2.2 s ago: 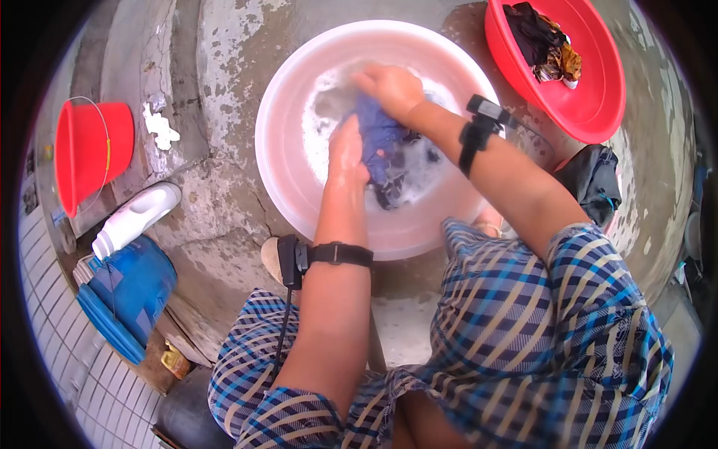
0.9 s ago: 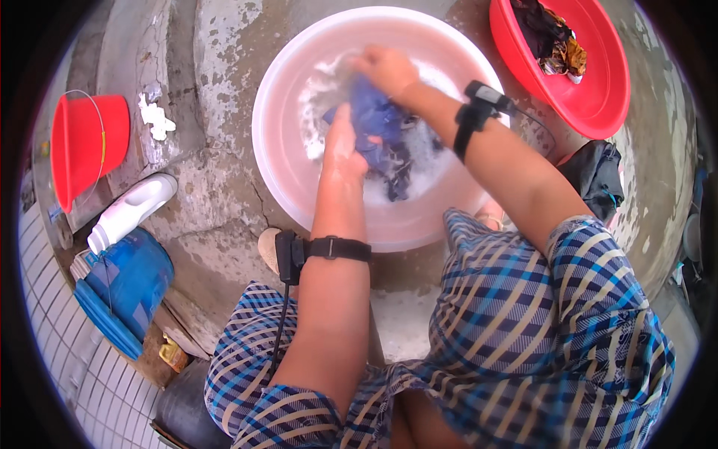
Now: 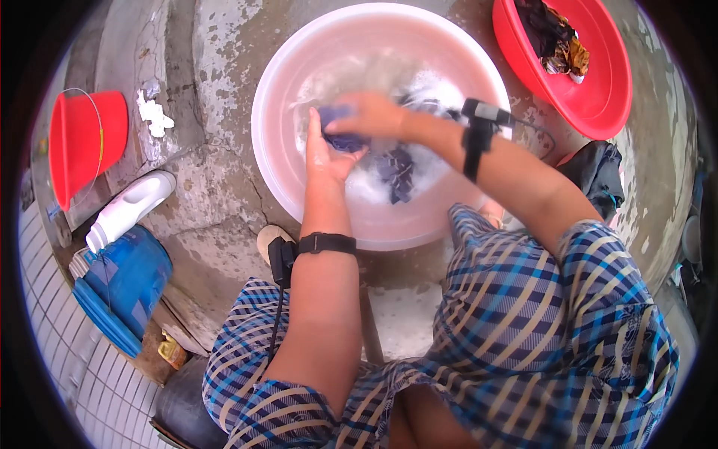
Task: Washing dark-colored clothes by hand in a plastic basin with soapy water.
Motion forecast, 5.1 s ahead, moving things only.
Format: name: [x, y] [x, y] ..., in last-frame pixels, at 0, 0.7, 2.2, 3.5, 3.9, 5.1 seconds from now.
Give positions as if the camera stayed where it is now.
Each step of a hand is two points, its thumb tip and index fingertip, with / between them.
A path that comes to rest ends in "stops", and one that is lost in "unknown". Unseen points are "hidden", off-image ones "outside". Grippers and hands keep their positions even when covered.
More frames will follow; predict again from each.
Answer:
plain blue garment: [342, 129] [304, 149] [357, 109] [358, 98] [344, 131] [351, 127]
left hand: [313, 111]/[337, 113] [298, 120]/[317, 120] [326, 99]/[333, 95] [321, 93]/[339, 90] [323, 99]/[344, 96] [322, 100]/[344, 95]
right hand: [332, 128]/[330, 111] [298, 169]/[300, 155] [343, 66]/[350, 64] [347, 60]/[350, 50] [321, 104]/[320, 93] [335, 101]/[339, 94]

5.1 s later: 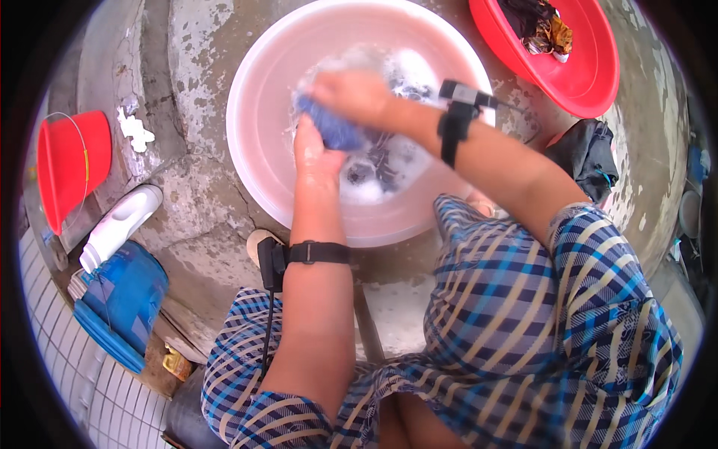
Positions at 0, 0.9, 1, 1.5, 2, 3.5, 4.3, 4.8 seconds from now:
plain blue garment: [333, 125] [333, 105] [318, 135] [331, 93] [337, 101] [304, 149] [342, 95] [310, 117]
left hand: [302, 99]/[325, 93] [300, 106]/[315, 105] [290, 113]/[307, 111] [297, 104]/[309, 103] [306, 103]/[318, 97] [290, 118]/[314, 110] [319, 96]/[338, 84] [294, 108]/[312, 90]
right hand: [314, 99]/[318, 92] [322, 86]/[323, 73] [304, 138]/[300, 128] [328, 66]/[334, 56] [315, 65]/[324, 61] [297, 182]/[292, 165] [324, 61]/[337, 58] [308, 149]/[310, 139]

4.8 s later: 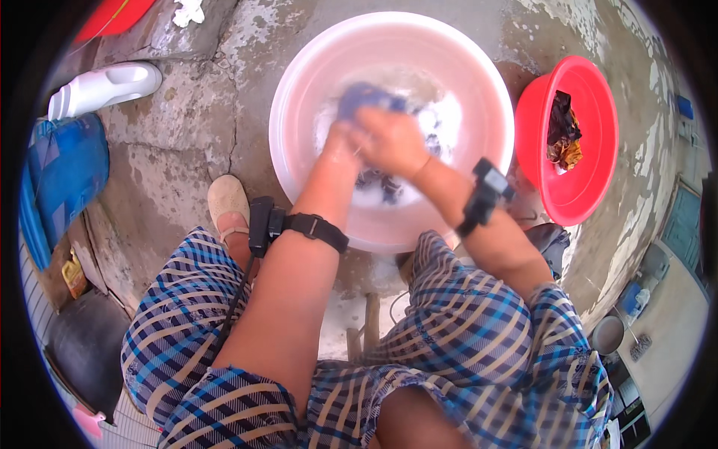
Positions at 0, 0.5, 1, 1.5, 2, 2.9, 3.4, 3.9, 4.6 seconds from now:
plain blue garment: [365, 103] [353, 111] [379, 112] [392, 98] [389, 107] [384, 95] [396, 102] [380, 114] [379, 78]
left hand: [354, 86]/[376, 82] [343, 91]/[361, 97] [353, 92]/[355, 96] [352, 91]/[350, 98] [369, 81]/[372, 85] [361, 91]/[362, 91] [376, 91]/[379, 92] [371, 96]/[379, 99] [349, 97]/[323, 83]
right hand: [350, 129]/[357, 122] [352, 122]/[352, 112] [383, 99]/[387, 96] [400, 67]/[409, 53] [398, 66]/[402, 63] [415, 75]/[420, 69] [426, 61]/[427, 65] [384, 76]/[390, 78] [402, 88]/[405, 79]

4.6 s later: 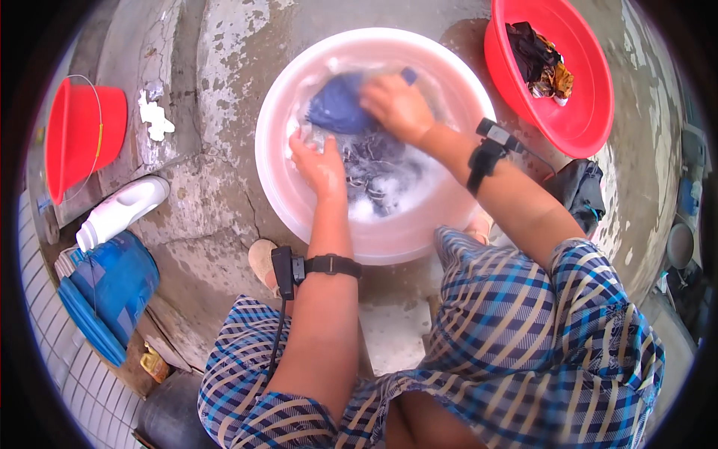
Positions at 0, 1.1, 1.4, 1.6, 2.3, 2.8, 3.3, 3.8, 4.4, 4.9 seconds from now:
plain blue garment: [342, 104] [377, 104] [386, 112] [375, 127] [388, 135] [467, 71] [543, 98] [408, 134] [428, 162] [469, 89]
left hand: [328, 133]/[302, 131] [359, 100]/[352, 81] [361, 103]/[370, 98] [359, 96]/[360, 94] [397, 113]/[399, 105] [385, 100]/[367, 81] [360, 117]/[355, 114] [395, 96]/[390, 90] [451, 133]/[458, 127] [404, 89]/[396, 74]
right hand: [366, 103]/[365, 93] [398, 67]/[370, 80] [390, 80]/[381, 89] [383, 94]/[372, 114] [364, 116]/[350, 127] [493, 40]/[468, 46] [573, 87]/[550, 83] [416, 94]/[397, 112] [403, 160]/[405, 176] [503, 73]/[475, 75]

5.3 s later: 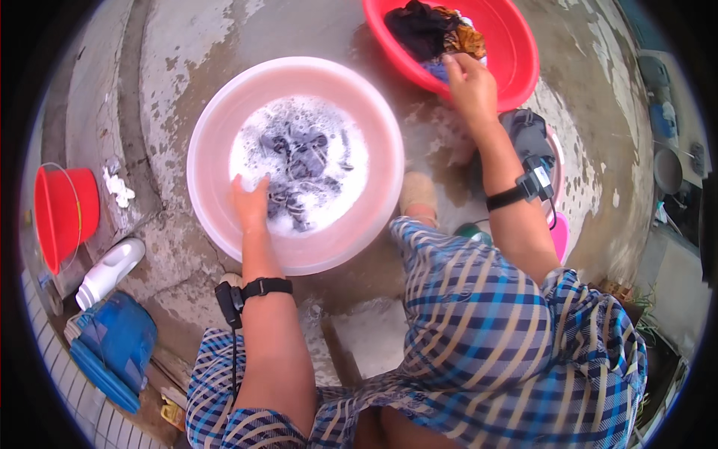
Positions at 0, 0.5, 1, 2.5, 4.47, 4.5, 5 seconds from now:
dark gray striped garment: [298, 168] [289, 164] [297, 162] [294, 173] [289, 170] [289, 165] [278, 206]
left hand: [261, 180]/[237, 174] [287, 174]/[287, 177] [284, 155]/[293, 151] [280, 168]/[282, 160] [284, 160]/[285, 151] [280, 163]/[277, 155] [259, 174]/[277, 168]
right hand: [447, 59]/[450, 62] [306, 161]/[305, 139] [289, 114]/[300, 113] [282, 125]/[289, 122] [283, 136]/[295, 129] [283, 128]/[293, 121] [265, 203]/[262, 186]

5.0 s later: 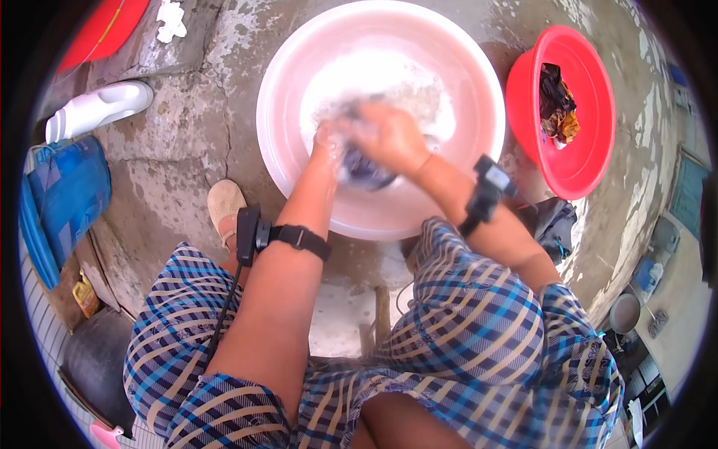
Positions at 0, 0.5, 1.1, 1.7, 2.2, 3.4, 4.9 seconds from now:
dark gray striped garment: [361, 152] [369, 127] [381, 117] [396, 117] [380, 129] [361, 142] [386, 127]
left hand: [342, 104]/[356, 109] [354, 109]/[358, 121] [366, 114]/[342, 114] [378, 101]/[377, 95] [364, 102]/[370, 98] [344, 102]/[351, 112] [376, 92]/[377, 96]
right hand: [342, 138]/[346, 119] [377, 120]/[384, 112] [403, 80]/[419, 65] [407, 92]/[414, 86] [377, 103]/[388, 104] [347, 135]/[343, 123] [389, 96]/[392, 91]

